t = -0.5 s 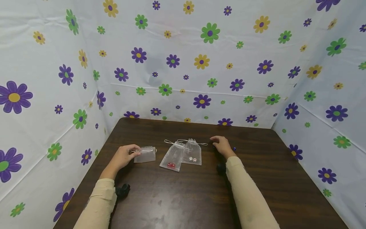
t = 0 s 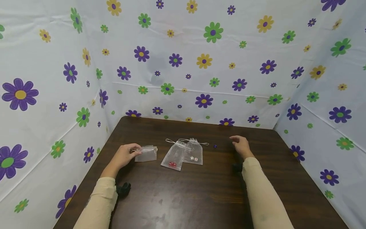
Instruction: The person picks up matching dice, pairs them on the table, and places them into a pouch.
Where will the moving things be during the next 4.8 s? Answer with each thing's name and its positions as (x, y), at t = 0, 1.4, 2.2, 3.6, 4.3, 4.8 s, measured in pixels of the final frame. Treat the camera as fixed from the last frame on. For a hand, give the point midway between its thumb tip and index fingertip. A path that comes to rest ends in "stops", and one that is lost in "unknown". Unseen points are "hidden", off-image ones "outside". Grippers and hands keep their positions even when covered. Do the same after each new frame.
right hand: (232, 141) (216, 144) (214, 145) (212, 144) (181, 128) (148, 131)

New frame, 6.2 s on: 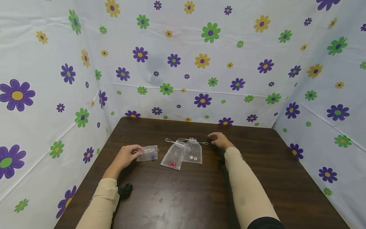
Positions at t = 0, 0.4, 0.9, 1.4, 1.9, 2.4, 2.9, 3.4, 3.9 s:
blue die: hidden hidden hidden hidden hidden (151, 157) (150, 156) (149, 151) (145, 165)
left hand: (141, 154) (141, 154) (142, 154) (143, 154) (145, 154) (144, 154) (143, 152) (140, 143) (140, 139)
right hand: (211, 141) (212, 144) (212, 144) (193, 132) (154, 134) (141, 140) (150, 150) (150, 139) (154, 140)

